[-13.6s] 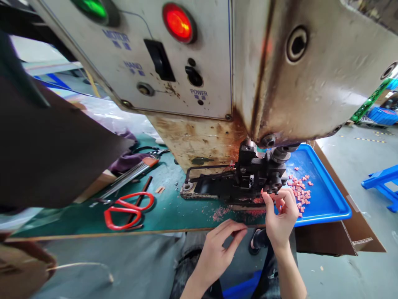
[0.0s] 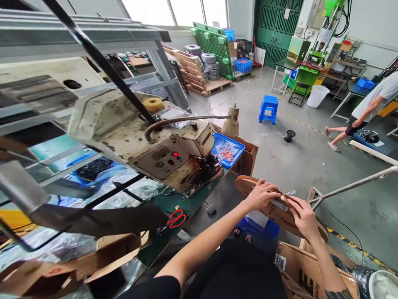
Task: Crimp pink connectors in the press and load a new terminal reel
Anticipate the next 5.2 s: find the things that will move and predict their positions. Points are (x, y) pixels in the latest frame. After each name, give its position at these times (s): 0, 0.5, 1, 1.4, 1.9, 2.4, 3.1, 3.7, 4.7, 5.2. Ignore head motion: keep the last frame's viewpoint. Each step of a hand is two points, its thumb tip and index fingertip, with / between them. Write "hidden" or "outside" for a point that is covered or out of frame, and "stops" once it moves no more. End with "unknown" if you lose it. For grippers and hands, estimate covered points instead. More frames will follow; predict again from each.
red-handled scissors: (175, 219) (175, 219) (175, 219) (175, 218) (187, 223) (297, 202) (298, 197) (297, 198) (297, 218) (299, 225)
brown cardboard terminal reel: (280, 211) (282, 213) (277, 216) (272, 219) (267, 222) (269, 207) (283, 203) (281, 203) (279, 199) (282, 203)
right hand: (292, 206)/(284, 200) (293, 200)/(290, 197) (181, 244)/(179, 237) (161, 239)/(159, 233) (178, 232)/(174, 234) (290, 205)/(293, 197) (291, 197)/(295, 192) (291, 197)/(295, 192) (294, 215)/(290, 213) (291, 223)/(292, 220)

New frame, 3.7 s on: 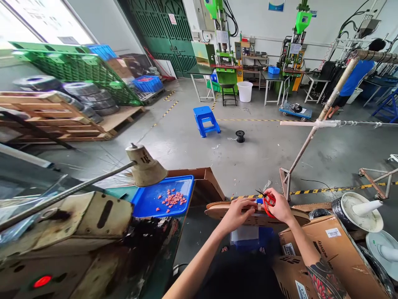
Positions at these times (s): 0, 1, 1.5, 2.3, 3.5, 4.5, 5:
red-handled scissors: (267, 200) (275, 221) (280, 226) (283, 236) (269, 219) (276, 205) (280, 215)
brown cardboard terminal reel: (256, 215) (253, 213) (257, 215) (260, 220) (255, 221) (259, 222) (262, 222)
left hand: (252, 207)/(256, 207) (248, 212)/(252, 212) (249, 216)/(254, 217) (251, 220)/(259, 221) (249, 222)/(256, 219) (252, 220)/(256, 217) (261, 227)/(268, 214)
right hand: (262, 202)/(264, 195) (272, 219)/(268, 220) (273, 229)/(273, 225) (272, 238)/(277, 236) (268, 219)/(260, 214) (266, 206)/(270, 198) (271, 221)/(271, 211)

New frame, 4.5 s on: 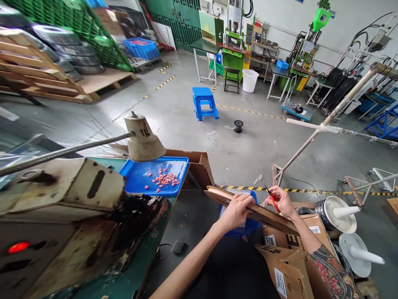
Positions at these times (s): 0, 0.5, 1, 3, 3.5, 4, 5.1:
red-handled scissors: (273, 199) (276, 209) (279, 212) (291, 221) (282, 228) (269, 213) (269, 222)
brown cardboard terminal reel: (255, 213) (258, 214) (261, 214) (240, 202) (234, 209) (247, 209) (243, 211)
left hand: (248, 210)/(253, 208) (256, 218)/(264, 207) (256, 216)/(264, 213) (199, 195)/(201, 190) (215, 206)/(223, 202) (247, 211)/(256, 208) (239, 208)/(246, 209)
right hand: (264, 199)/(268, 192) (267, 213)/(268, 204) (273, 214)/(274, 208) (287, 215)/(288, 213) (280, 225)/(278, 228) (270, 216)/(261, 213) (264, 229)/(267, 219)

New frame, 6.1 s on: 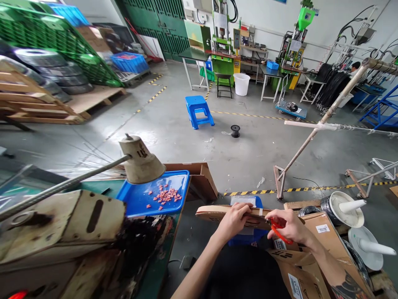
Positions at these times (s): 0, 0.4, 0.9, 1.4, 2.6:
red-handled scissors: (277, 226) (266, 207) (261, 204) (267, 199) (271, 219)
left hand: (244, 215)/(251, 216) (245, 213)/(250, 214) (245, 213)/(250, 213) (252, 217)/(256, 208) unknown
right hand: (266, 230)/(267, 221) (267, 209)/(257, 205) (264, 208)/(256, 209) (260, 202)/(262, 195) (266, 222)/(266, 212)

